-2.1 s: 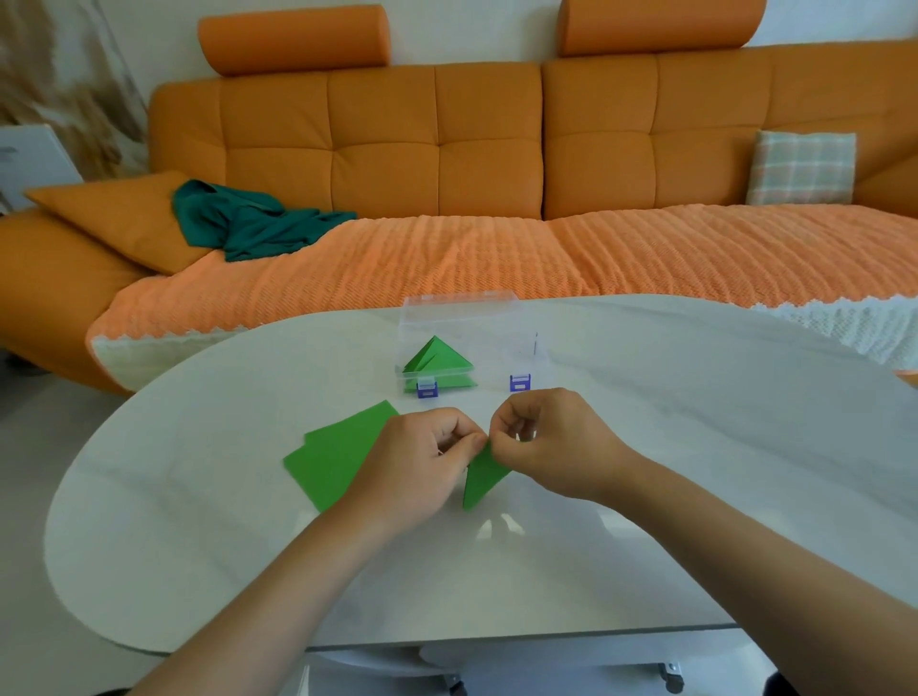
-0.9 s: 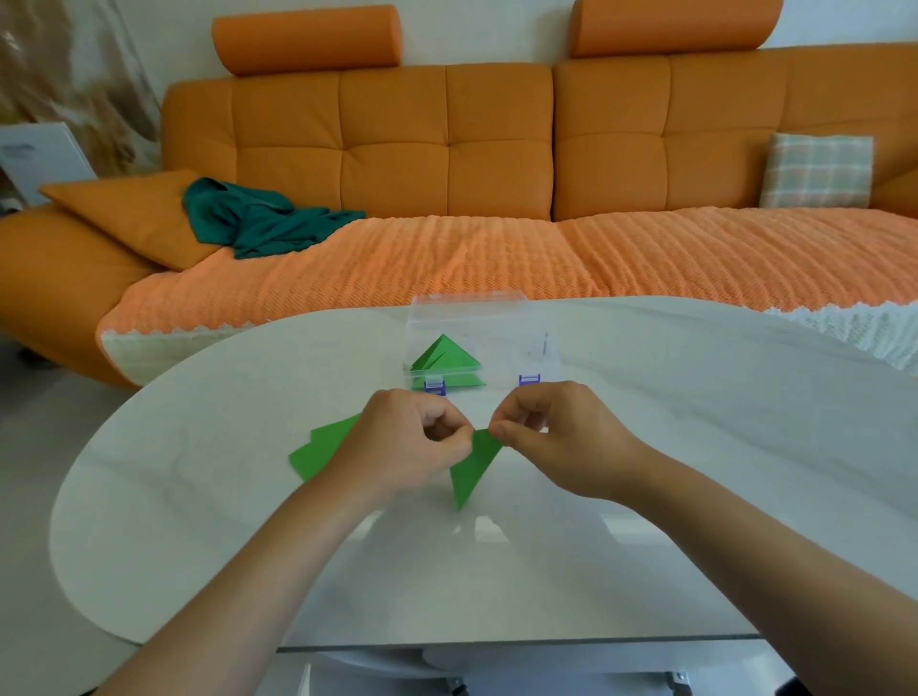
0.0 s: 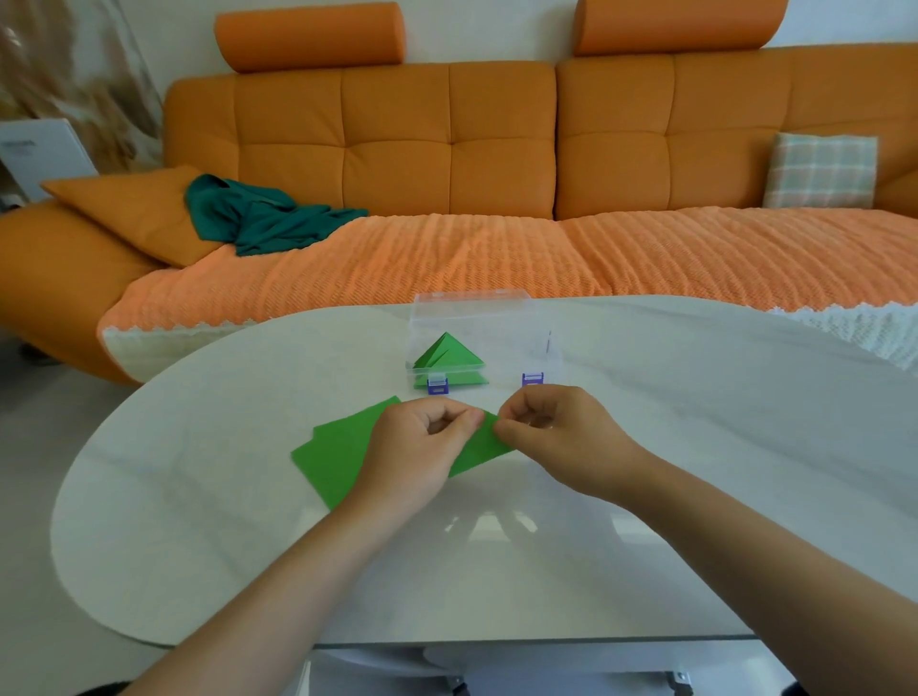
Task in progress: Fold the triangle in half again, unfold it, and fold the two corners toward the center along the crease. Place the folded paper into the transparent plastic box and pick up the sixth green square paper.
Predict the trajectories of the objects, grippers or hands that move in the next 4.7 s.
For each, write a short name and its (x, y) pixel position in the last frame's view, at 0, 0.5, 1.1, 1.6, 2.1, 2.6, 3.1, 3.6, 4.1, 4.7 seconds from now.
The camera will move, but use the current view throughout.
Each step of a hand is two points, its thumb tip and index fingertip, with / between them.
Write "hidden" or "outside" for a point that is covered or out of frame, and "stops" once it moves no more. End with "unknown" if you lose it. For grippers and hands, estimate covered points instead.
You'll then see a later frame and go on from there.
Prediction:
green paper triangle: (478, 445) (498, 451) (512, 412) (475, 402) (461, 331) (446, 357) stops
green origami paper: (337, 456) (337, 456) (337, 456) (337, 456) (337, 456) (337, 456) (337, 456) (337, 456) (337, 456) (182, 477)
left hand: (475, 411)/(484, 421) (492, 427)/(494, 439) (443, 441)/(452, 452) (455, 399)/(456, 411) (394, 369)/(387, 343) (399, 373)/(400, 358) (399, 375)/(397, 371) (402, 374)/(400, 366) (361, 403)/(365, 393) (346, 463)/(348, 421)
right hand: (500, 421)/(500, 433) (494, 417)/(493, 427) (515, 379)/(512, 390) (476, 408)/(481, 410) (463, 333)/(467, 328) (463, 359)/(461, 361) (443, 359)/(454, 347) (440, 363)/(478, 360) (389, 409)/(389, 396) (368, 451)/(360, 422)

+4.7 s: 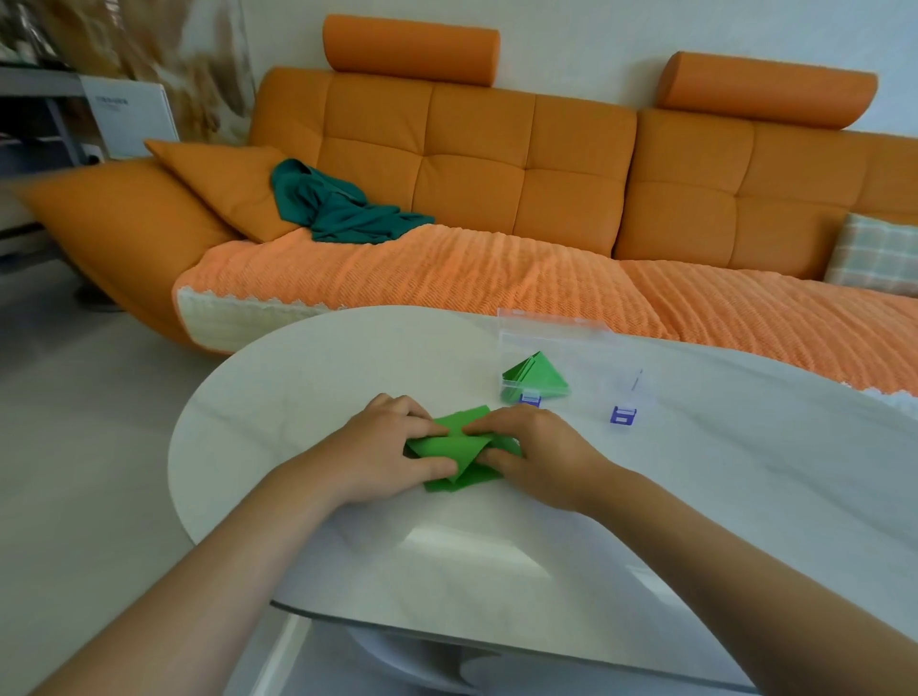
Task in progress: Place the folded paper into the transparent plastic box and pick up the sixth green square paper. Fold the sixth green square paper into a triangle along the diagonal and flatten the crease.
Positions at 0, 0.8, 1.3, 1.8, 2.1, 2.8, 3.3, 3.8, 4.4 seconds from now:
green origami paper: (456, 448) (536, 437) (668, 443) (706, 462) (704, 448) (689, 445) (678, 443) (674, 443) (665, 478)
left hand: (457, 460)/(452, 420) (501, 447)/(503, 445) (577, 452)/(598, 435) (611, 472)/(607, 479) (598, 443)/(602, 450) (595, 433)/(615, 416) (594, 427)/(614, 411) (590, 428)/(598, 405) (583, 455)/(587, 441)
right hand: (476, 453)/(466, 423) (530, 449)/(524, 444) (631, 440)/(622, 443) (632, 444)/(619, 446) (630, 423)/(619, 450) (616, 433)/(613, 440) (620, 425)/(600, 410) (620, 427)/(589, 421) (602, 458)/(602, 467)

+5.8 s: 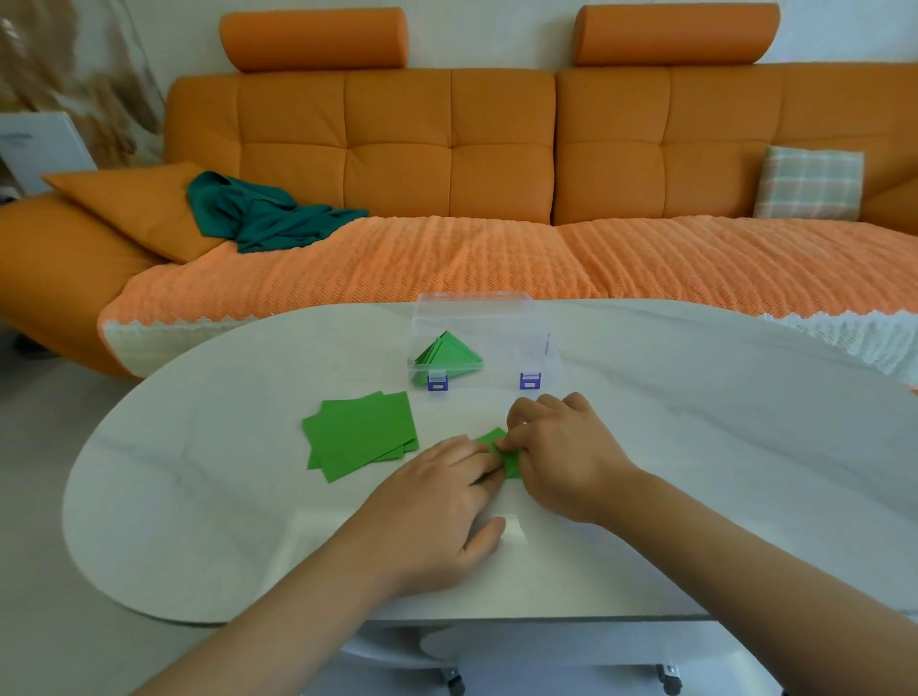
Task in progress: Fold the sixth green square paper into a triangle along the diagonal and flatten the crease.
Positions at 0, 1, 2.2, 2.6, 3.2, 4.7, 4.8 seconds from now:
green origami paper: (501, 455) (499, 456) (495, 455) (506, 464) (497, 446) (463, 421) (479, 427)
left hand: (505, 516)/(502, 472) (505, 517)/(496, 473) (516, 519)/(499, 490) (515, 513)/(505, 483) (483, 457)/(490, 452) (451, 401)/(451, 413) (461, 407)/(463, 415)
right hand: (528, 442)/(493, 447) (535, 492)/(517, 494) (532, 498)/(510, 489) (586, 496)/(564, 489) (522, 467)/(516, 455) (536, 405)/(534, 407) (511, 411)/(508, 399)

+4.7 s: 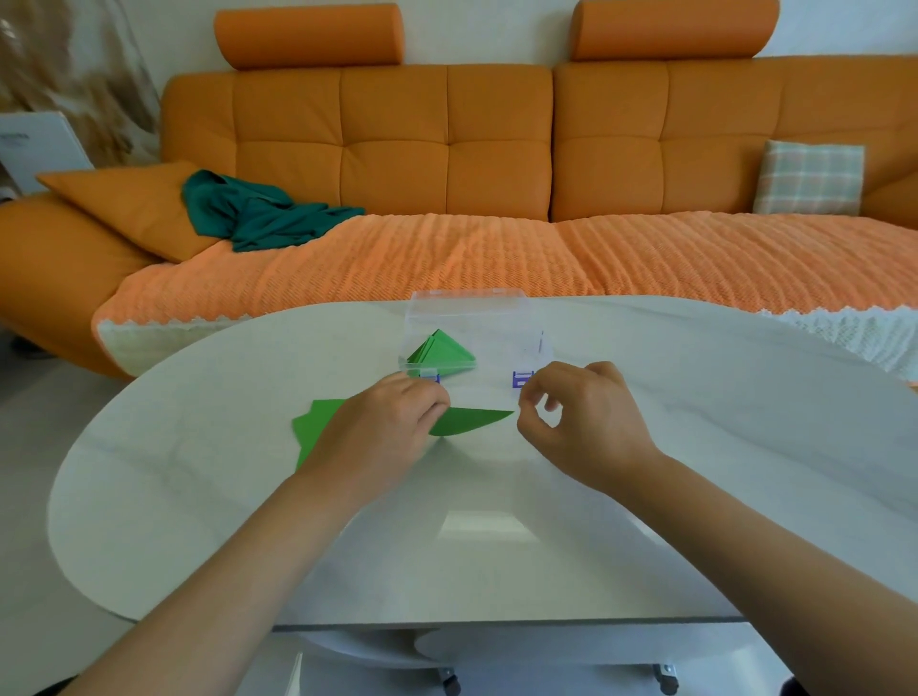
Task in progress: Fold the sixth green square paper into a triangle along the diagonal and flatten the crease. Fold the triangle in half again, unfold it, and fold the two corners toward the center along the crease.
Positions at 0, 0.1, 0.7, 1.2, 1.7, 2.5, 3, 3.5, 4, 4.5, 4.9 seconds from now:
green origami paper: (452, 420) (468, 426) (473, 427) (480, 411) (455, 436) (443, 401) (468, 409) (473, 421) (493, 451) (486, 476) (488, 482)
left hand: (439, 400)/(439, 413) (450, 407)/(452, 415) (444, 410)/(443, 425) (380, 382)/(387, 392) (452, 417)/(453, 421) (442, 410)/(460, 408) (450, 411)/(484, 415) (463, 418)/(474, 428) (463, 436)/(472, 422) (462, 453)/(472, 455) (456, 470)/(486, 476)
right hand: (525, 404)/(524, 406) (499, 410)/(498, 398) (498, 406)/(494, 416) (516, 388)/(513, 398) (481, 403)/(484, 413) (470, 416)/(472, 414) (485, 404)/(488, 409) (486, 407)/(489, 421) (493, 430)/(497, 440) (484, 450)/(495, 454) (480, 454)/(487, 448)

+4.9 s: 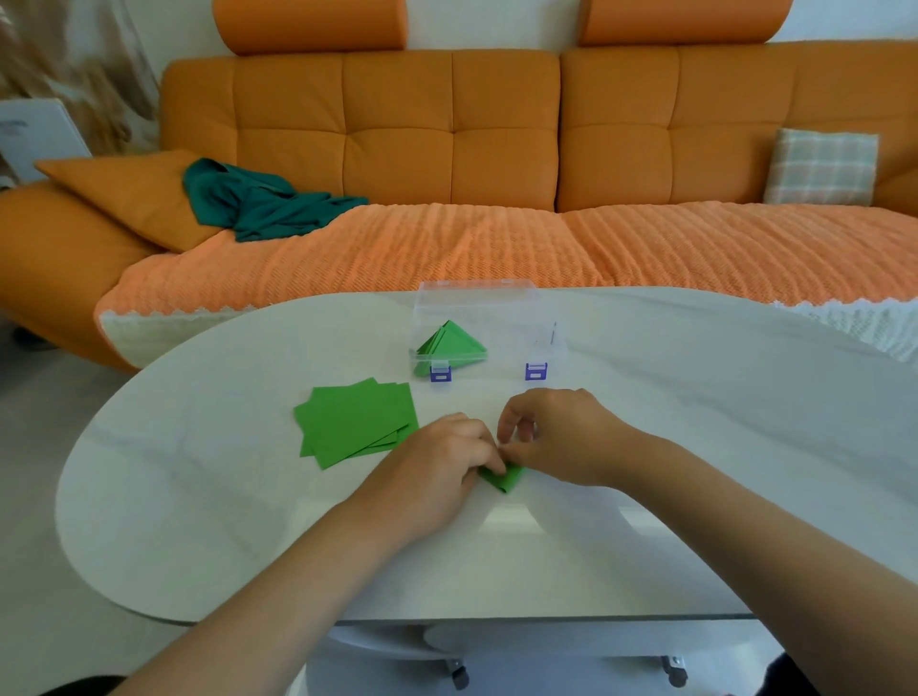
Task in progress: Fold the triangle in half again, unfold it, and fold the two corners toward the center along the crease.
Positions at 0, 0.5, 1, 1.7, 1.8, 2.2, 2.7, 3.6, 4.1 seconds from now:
green origami paper: (503, 476) (510, 459) (512, 457) (515, 462) (514, 462) (513, 464) (510, 465) (498, 463) (497, 439)
left hand: (471, 464)/(502, 470) (488, 492)/(512, 484) (504, 507)/(529, 477) (507, 512)/(526, 480) (513, 509)/(527, 478) (525, 498)/(532, 466) (515, 517)/(523, 481) (515, 484)/(513, 455) (484, 439)/(491, 446)
right hand: (495, 448)/(502, 441) (505, 466)/(499, 441) (507, 470)/(500, 438) (544, 429)/(525, 431) (547, 429)/(526, 430) (518, 455)/(521, 431) (519, 455)/(519, 433) (538, 432)/(516, 428) (512, 427)/(510, 431)

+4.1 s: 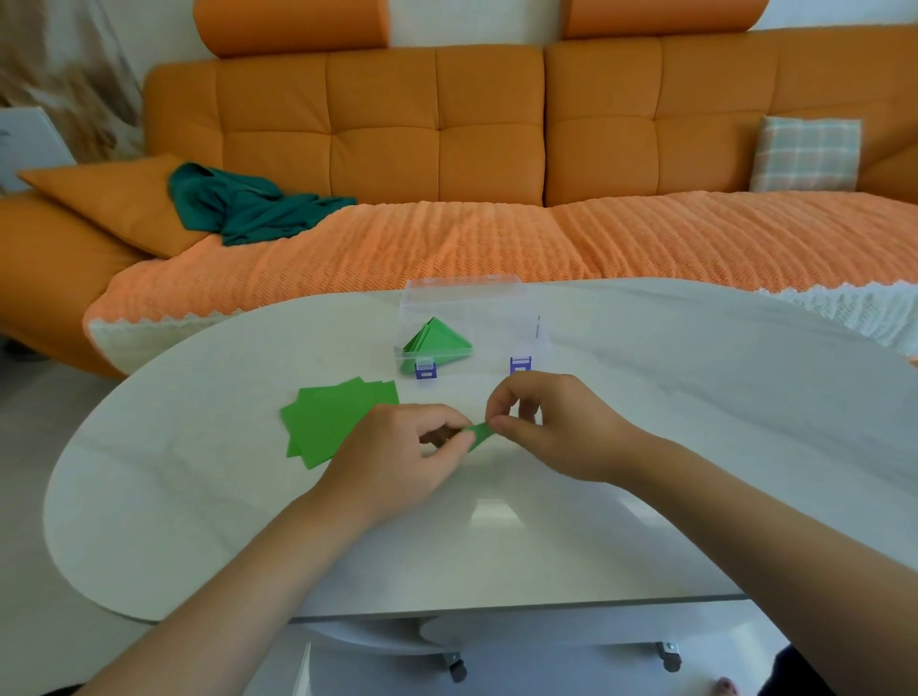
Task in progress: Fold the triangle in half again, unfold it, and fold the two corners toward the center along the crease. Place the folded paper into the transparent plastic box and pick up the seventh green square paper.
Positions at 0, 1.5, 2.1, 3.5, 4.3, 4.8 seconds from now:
green origami paper: (479, 433) (456, 410) (483, 387) (405, 340) (392, 345) (392, 345)
green square paper: (336, 416) (336, 416) (336, 416) (336, 416) (336, 416) (295, 426)
left hand: (465, 434)/(473, 441) (445, 388)/(456, 395) (436, 415)/(439, 431) (396, 366)/(393, 340) (350, 381)/(345, 341) (331, 443)/(332, 403)
right hand: (493, 421)/(491, 425) (474, 385)/(473, 396) (490, 355)/(489, 369) (438, 347)/(444, 339) (409, 337)/(410, 336) (351, 446)/(342, 415)

